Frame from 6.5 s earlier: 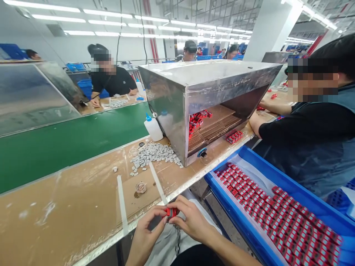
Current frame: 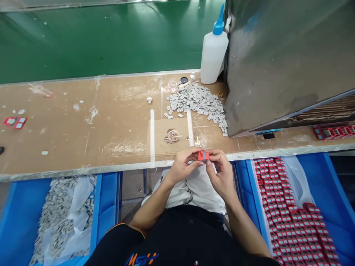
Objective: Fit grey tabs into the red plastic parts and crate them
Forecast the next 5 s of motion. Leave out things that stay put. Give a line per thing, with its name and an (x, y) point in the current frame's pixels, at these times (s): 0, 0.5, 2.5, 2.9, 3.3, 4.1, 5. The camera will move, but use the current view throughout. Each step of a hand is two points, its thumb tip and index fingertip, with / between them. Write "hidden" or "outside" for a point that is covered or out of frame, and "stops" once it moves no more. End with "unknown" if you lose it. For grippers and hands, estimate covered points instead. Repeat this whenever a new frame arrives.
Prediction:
red plastic part: hidden hidden hidden (320, 137) (187, 163) (177, 156) (179, 154)
thin wooden glue stick: (178, 136) (178, 136) (178, 136) (178, 136) (178, 136) (174, 131) (182, 148)
left hand: (204, 164)/(204, 152) (200, 160)/(201, 150) (211, 159)/(207, 157) (207, 165)/(210, 160) (190, 169)/(191, 159) (180, 163)/(181, 152) (181, 158)/(181, 151)
right hand: (207, 160)/(207, 162) (204, 162)/(203, 159) (320, 65)/(316, 72) (304, 134)/(299, 131) (188, 163)/(191, 149) (178, 131)/(175, 133) (190, 149)/(189, 148)

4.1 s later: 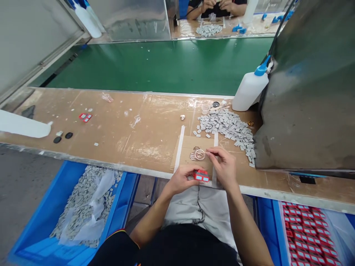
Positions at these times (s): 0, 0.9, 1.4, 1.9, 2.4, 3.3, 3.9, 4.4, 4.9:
thin wooden glue stick: (204, 151) (208, 170) (210, 172) (208, 173) (209, 173) (204, 155) stops
small grey tab: hidden hidden hidden hidden hidden hidden (231, 152) (206, 177) (204, 177)
right hand: (208, 153)/(205, 154) (217, 173)/(216, 173) (216, 174)/(215, 175) (214, 175)/(212, 177) (213, 175)/(212, 177) (208, 138)/(206, 138) (227, 153)/(225, 154) (207, 176)/(205, 178) (207, 178)/(204, 182)

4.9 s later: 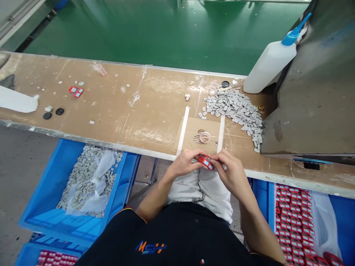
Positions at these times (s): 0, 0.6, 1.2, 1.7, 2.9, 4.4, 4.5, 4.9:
red plastic part: (205, 162) (206, 162) (211, 157) (208, 160) (204, 163) (226, 169) (263, 177) outside
small grey tab: (209, 158) (210, 158) (211, 157) hidden (203, 163) hidden hidden hidden
left hand: (207, 165)/(209, 159) (205, 164)/(209, 159) (206, 161)/(206, 159) (205, 166)/(202, 164) (207, 174)/(209, 163) (207, 160)/(207, 155) (207, 160)/(206, 157) (210, 160)/(207, 157)
right hand: (212, 159)/(208, 163) (210, 168)/(209, 161) (210, 162)/(213, 154) (208, 166)/(206, 162) (208, 166)/(209, 170) (224, 176)/(227, 166) (264, 182)/(269, 174) outside

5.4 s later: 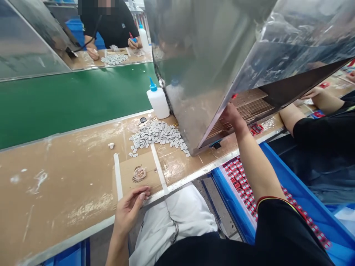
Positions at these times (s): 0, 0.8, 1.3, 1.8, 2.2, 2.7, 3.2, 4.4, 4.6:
red plastic part: hidden (145, 206) (138, 197) (144, 194) (146, 191) (146, 192) (146, 192) (143, 193) (144, 194)
thin wooden glue stick: (144, 171) (144, 171) (144, 171) (139, 170) (141, 172) (150, 185) (147, 188) (141, 172) (141, 172)
left hand: (145, 193)/(147, 190) (133, 218)/(152, 197) (140, 203)/(144, 190) (147, 198)/(148, 189) (150, 193)/(149, 186) (150, 193)/(149, 187) (150, 193)/(149, 187) (148, 197)/(147, 189) (147, 197)/(146, 190)

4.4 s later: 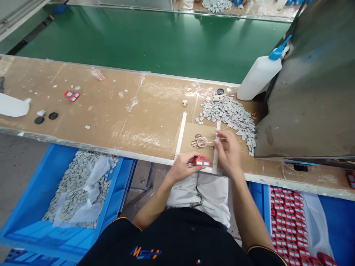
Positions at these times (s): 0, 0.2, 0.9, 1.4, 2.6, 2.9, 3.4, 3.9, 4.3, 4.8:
red plastic part: (201, 161) (202, 162) (202, 163) (203, 165) (203, 164) (203, 164) (203, 166) (199, 164) (212, 192) (214, 236)
small grey tab: hidden hidden (223, 146) (222, 145) (207, 160) (207, 160) (205, 161) (207, 179) (209, 199) (214, 237)
left hand: (206, 167)/(204, 159) (205, 167)/(203, 160) (206, 169)/(205, 162) (207, 171)/(206, 163) (205, 169)/(206, 156) (206, 170)/(204, 161) (205, 169)/(204, 162) (206, 169)/(203, 163) (204, 199)/(208, 193) (208, 238)/(205, 236)
right hand: (216, 138)/(214, 132) (232, 130)/(228, 126) (232, 142)/(226, 142) (222, 146)/(218, 146) (209, 160)/(205, 159) (208, 160)/(206, 162) (208, 160)/(207, 167) (204, 168)/(202, 166) (204, 198)/(210, 184) (208, 236)/(210, 226)

